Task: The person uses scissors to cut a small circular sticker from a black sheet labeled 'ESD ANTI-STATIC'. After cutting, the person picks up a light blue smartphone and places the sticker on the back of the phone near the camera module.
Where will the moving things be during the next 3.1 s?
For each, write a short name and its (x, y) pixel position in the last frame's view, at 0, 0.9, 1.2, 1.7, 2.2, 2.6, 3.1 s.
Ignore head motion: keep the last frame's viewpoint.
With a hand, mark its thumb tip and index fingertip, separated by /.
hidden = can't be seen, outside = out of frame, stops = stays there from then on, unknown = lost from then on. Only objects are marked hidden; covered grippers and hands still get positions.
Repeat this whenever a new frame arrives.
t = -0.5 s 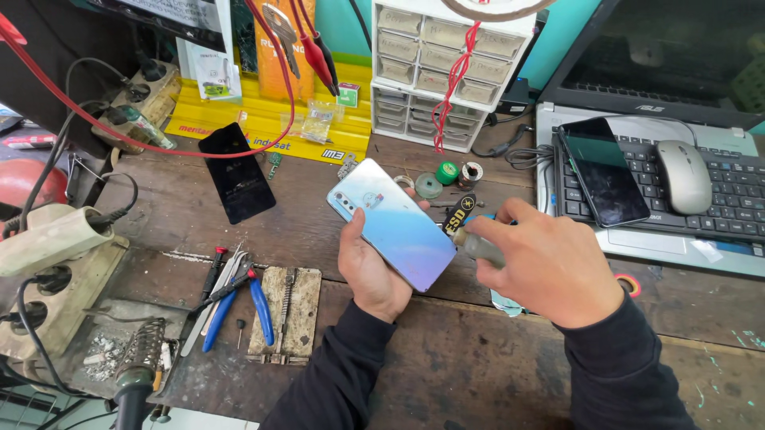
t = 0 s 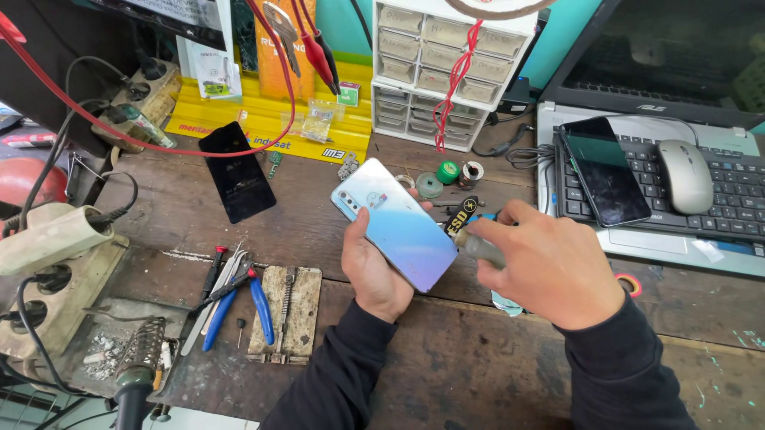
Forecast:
small clear plastic bottle: (482, 248) (525, 193) (515, 180) stops
black ESD strip: (460, 216) (454, 207) (454, 207) (469, 223) (472, 243) stops
left hand: (361, 211)/(393, 185) (344, 206)/(375, 174) (341, 200)/(380, 176) (346, 203)/(394, 176) (348, 201)/(409, 186) stops
right hand: (486, 261)/(473, 228) (530, 205)/(545, 174) (515, 188)/(541, 166) (525, 196)/(528, 188) (467, 248)/(458, 251) (464, 254)/(454, 259) (464, 248)/(453, 255)

